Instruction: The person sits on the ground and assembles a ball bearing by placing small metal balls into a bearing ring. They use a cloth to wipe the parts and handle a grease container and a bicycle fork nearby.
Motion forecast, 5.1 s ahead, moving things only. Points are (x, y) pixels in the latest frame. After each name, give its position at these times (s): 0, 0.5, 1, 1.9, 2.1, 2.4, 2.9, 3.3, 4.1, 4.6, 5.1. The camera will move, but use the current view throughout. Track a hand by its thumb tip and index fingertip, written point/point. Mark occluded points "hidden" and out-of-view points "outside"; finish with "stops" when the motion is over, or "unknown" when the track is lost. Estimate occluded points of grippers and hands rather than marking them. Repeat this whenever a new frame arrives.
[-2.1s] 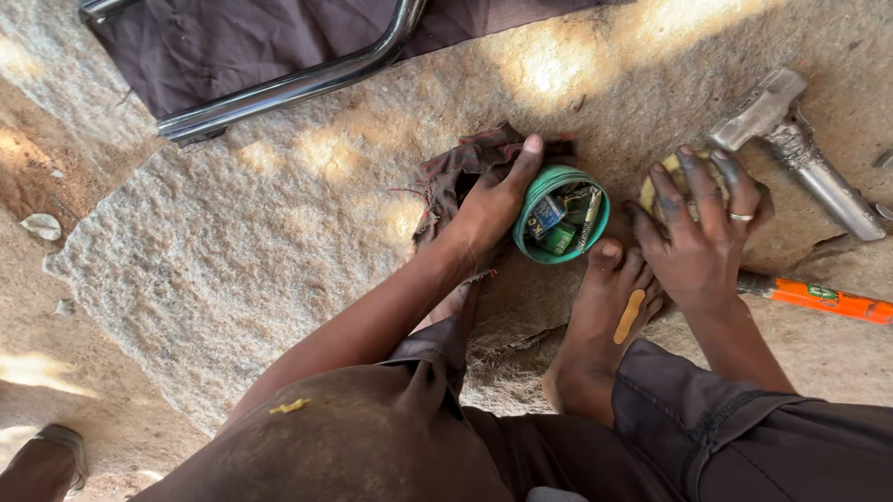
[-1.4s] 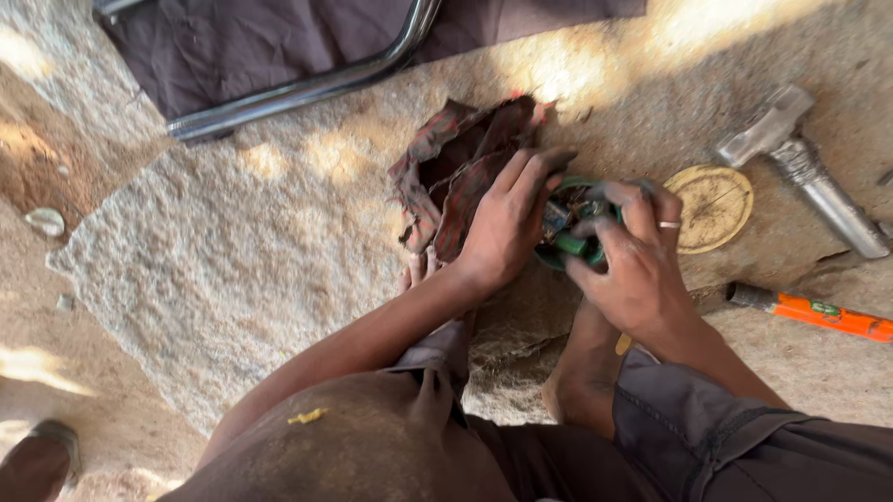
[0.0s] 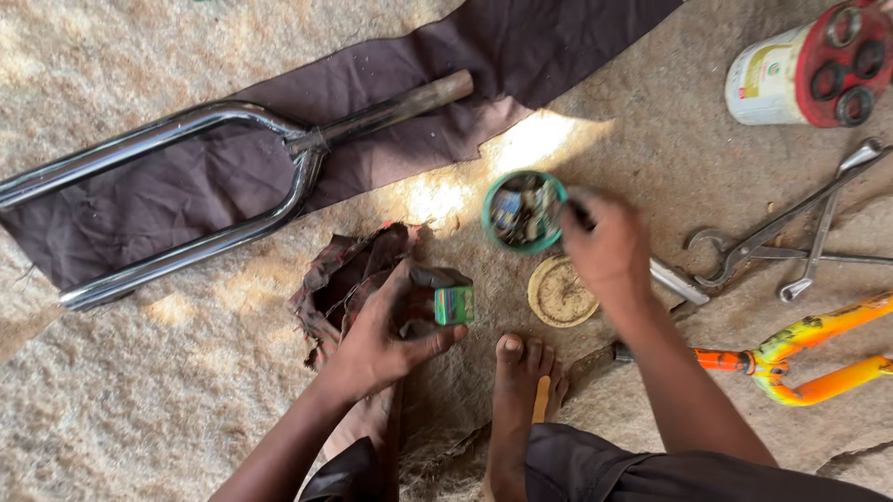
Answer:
green plastic tub of small parts: (525, 212) (567, 186) stops
small green box sleeve: (453, 305) (471, 295) (520, 283) (554, 275) (577, 269) (564, 268) stops
small cardboard box tray: hidden hidden hidden (500, 287) (495, 286) (494, 289) (500, 296) (494, 298) (501, 285) (510, 297) (519, 294)
small blue plastic bag: hidden hidden hidden (507, 285) (501, 283) (500, 286) (505, 293) (503, 293) (506, 283) (512, 296) (507, 304)
left hand: (461, 334)/(443, 255) (478, 330)/(471, 273) (508, 306)/(510, 262) (493, 318)/(512, 257) (500, 314)/(508, 252) (500, 314)/(507, 255) (499, 323)/(504, 261) (497, 318)/(508, 267) (494, 301)/(499, 257) (502, 292)/(500, 270) (498, 324)/(515, 287)
right hand: (561, 211)/(563, 198) (519, 291)/(521, 247) (541, 306)/(535, 251) (563, 299)/(567, 248) (572, 280)/(596, 242) (548, 288)/(555, 271) (516, 303)/(517, 281) (517, 300)/(524, 289) (519, 305)/(518, 263) (522, 314)/(520, 273) (519, 315)/(514, 274)

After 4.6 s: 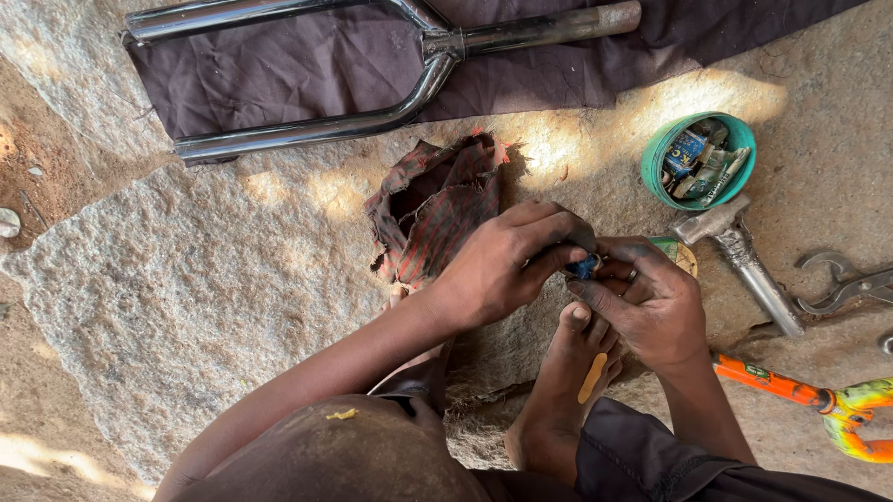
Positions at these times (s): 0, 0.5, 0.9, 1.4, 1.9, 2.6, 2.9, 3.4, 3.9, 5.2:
small cardboard box tray: (586, 265) (596, 265) (581, 275) (578, 267) (652, 267) (672, 260) (683, 256) hidden hidden hidden
small blue plastic bag: (582, 266) (573, 272) (567, 277) (570, 267) (564, 256) (565, 267) (511, 260) (535, 267) (538, 264) (564, 256)
left hand: (578, 259)/(582, 236) (560, 290)/(592, 257) (549, 283)/(587, 252) (556, 267)/(580, 242) (562, 251)/(570, 234) (549, 206)/(590, 210) (494, 152)/(606, 182) (539, 156)/(632, 185) (558, 155)/(642, 182) (575, 172)/(652, 193)
right hand: (582, 288)/(592, 246) (579, 288)/(586, 246) (568, 292)/(573, 253) (564, 292)/(569, 255) (643, 285)/(651, 247) (582, 281)/(582, 251) (533, 294)/(529, 258) (558, 282)/(550, 249) (564, 294)/(548, 256) (587, 281)/(579, 239)

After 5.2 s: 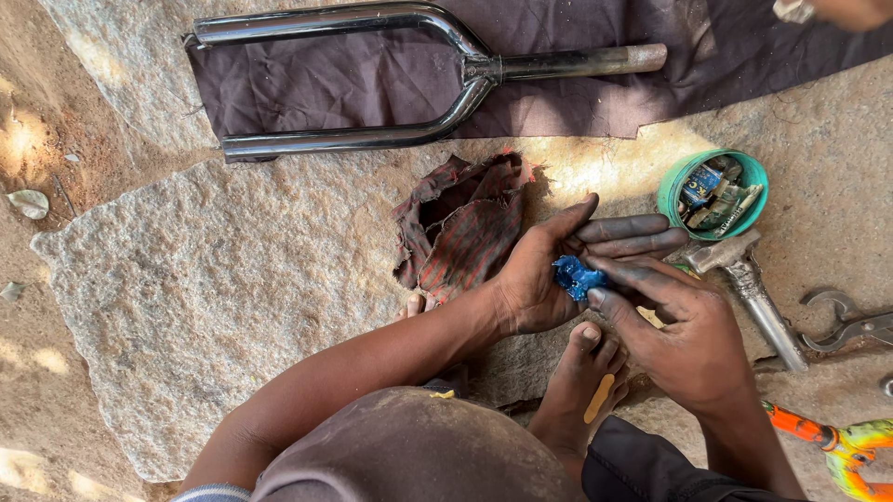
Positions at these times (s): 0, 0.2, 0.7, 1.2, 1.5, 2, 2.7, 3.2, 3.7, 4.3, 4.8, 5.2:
small blue plastic bag: (576, 278) (576, 280) (585, 277) (582, 282) (580, 277) (580, 283) (578, 287) (593, 293) (596, 279) (614, 284) (634, 296) (681, 289)
bunch of small steel balls: hidden hidden hidden hidden (565, 281) hidden hidden hidden (580, 270) (577, 276) (579, 273) (586, 273)
left hand: (591, 197)/(664, 223) (587, 198)/(659, 222) (587, 196)/(658, 220) (590, 196)/(658, 224) (593, 197)/(662, 225) (592, 200)/(663, 230) (594, 205)/(661, 234) (598, 202)/(661, 230) (602, 204)/(673, 228) (599, 204)/(669, 228) (598, 194)/(674, 221) (607, 195)/(683, 219)
right hand: (598, 302)/(592, 261) (611, 292)/(590, 255) (612, 297)/(594, 261) (608, 292)/(595, 261) (612, 286)/(597, 255) (592, 307)/(589, 260) (601, 315)/(590, 273) (628, 310)/(600, 267) (611, 301)/(618, 278) (627, 296)/(625, 275) (632, 311)/(631, 278) (685, 291)/(675, 281)

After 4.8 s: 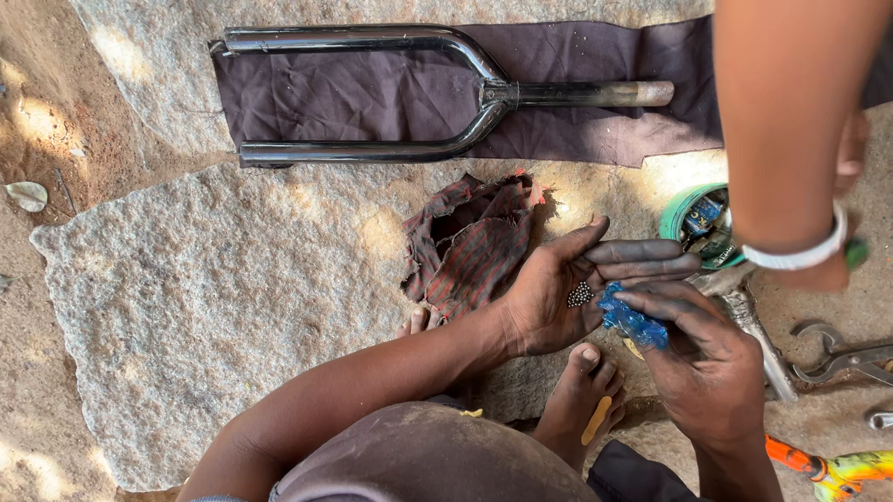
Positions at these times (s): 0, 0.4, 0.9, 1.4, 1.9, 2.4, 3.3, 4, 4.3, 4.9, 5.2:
small blue plastic bag: (632, 319) (674, 316) (667, 338) (632, 317) (631, 308) (653, 305) (647, 328) (664, 431) (786, 460) (812, 67) (812, 67)
bunch of small steel balls: (579, 294) (585, 295) (572, 294) (565, 300) (565, 302) (565, 299) (546, 287) (496, 252) (455, 228) (474, 256) (473, 262)
left hand: (600, 219)/(673, 248) (608, 220)/(681, 247) (596, 219)/(667, 254) (590, 226)/(662, 260) (591, 229)/(662, 267) (587, 224)/(655, 260) (564, 210)/(634, 243) (499, 164)/(574, 188) (450, 146)/(503, 191) (488, 181)/(526, 232) (472, 177)/(551, 204)
right hand: (630, 335)/(630, 302) (680, 317)/(671, 307) (745, 382)/(679, 318) (656, 324)/(645, 303) (642, 317)/(659, 294) (622, 331)/(640, 289) (659, 342)/(663, 279) (663, 461)/(658, 413) outside/(787, 477) (786, 448)/(778, 424) (549, 211)/(543, 160)

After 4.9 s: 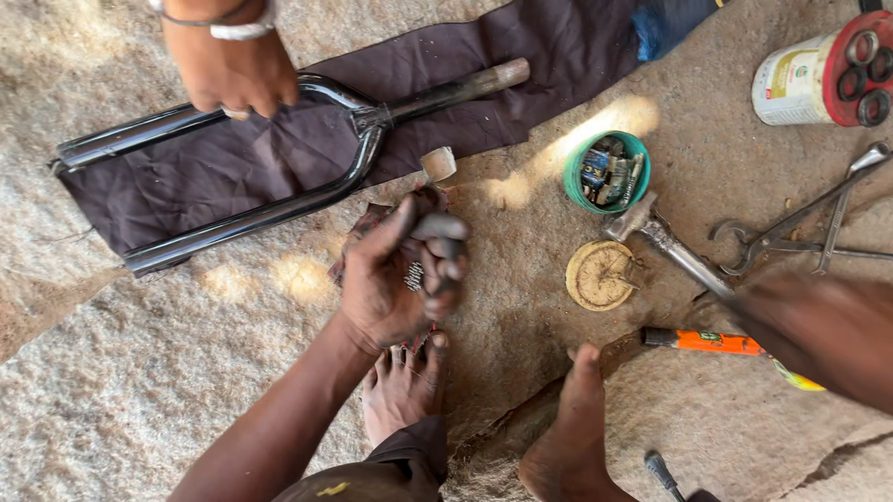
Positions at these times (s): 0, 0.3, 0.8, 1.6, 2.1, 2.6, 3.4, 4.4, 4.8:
bunch of small steel balls: (414, 276) (418, 281) (440, 277) (431, 272) (425, 274) (412, 289) (458, 324) (594, 256) (579, 255)
left hand: (401, 200)/(454, 237) (386, 201)/(468, 200) (377, 184)/(494, 165) (387, 175)/(505, 166) (385, 182)/(481, 168) (392, 224)/(470, 207) (476, 261)/(509, 306) (574, 176)/(615, 221) (556, 181)/(622, 194)
right hand: (749, 334)/(736, 316) (473, 205)/(448, 161) (537, 244)/(527, 211) (667, 309)/(675, 295) (598, 197)/(616, 160) (843, 124)/(873, 107) (546, 343)/(548, 332) (790, 106)/(811, 68) (789, 108)/(811, 48)

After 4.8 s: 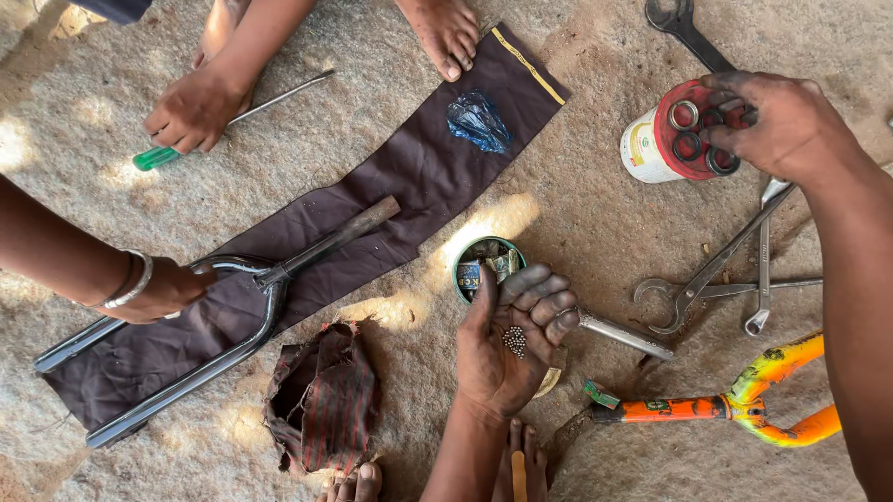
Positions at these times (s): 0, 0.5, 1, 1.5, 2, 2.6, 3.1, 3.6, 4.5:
bunch of small steel balls: (513, 340) (531, 336) (558, 341) (557, 334) (552, 330) (549, 326) (553, 322) (557, 315) (547, 312)
dark metal bearing ring: (721, 159) (711, 154) (526, 351) (509, 355) (495, 363) (491, 359) (485, 360) (478, 363) (433, 382)
left hand: (476, 274)/(539, 274) (481, 264)/(563, 241) (492, 251)/(595, 219) (506, 250)/(604, 224) (504, 243)/(608, 246) (507, 246)/(599, 243) (511, 240)/(605, 238) (515, 244)/(606, 244) (505, 240)/(596, 235)
right hand: (714, 143)/(713, 87) (710, 173)/(738, 92) (617, 355)/(604, 287) (620, 333)/(602, 307) (597, 344)/(585, 320) (582, 344)/(580, 317) (584, 337)/(588, 310) (579, 335)/(582, 305) (605, 320)/(592, 291)

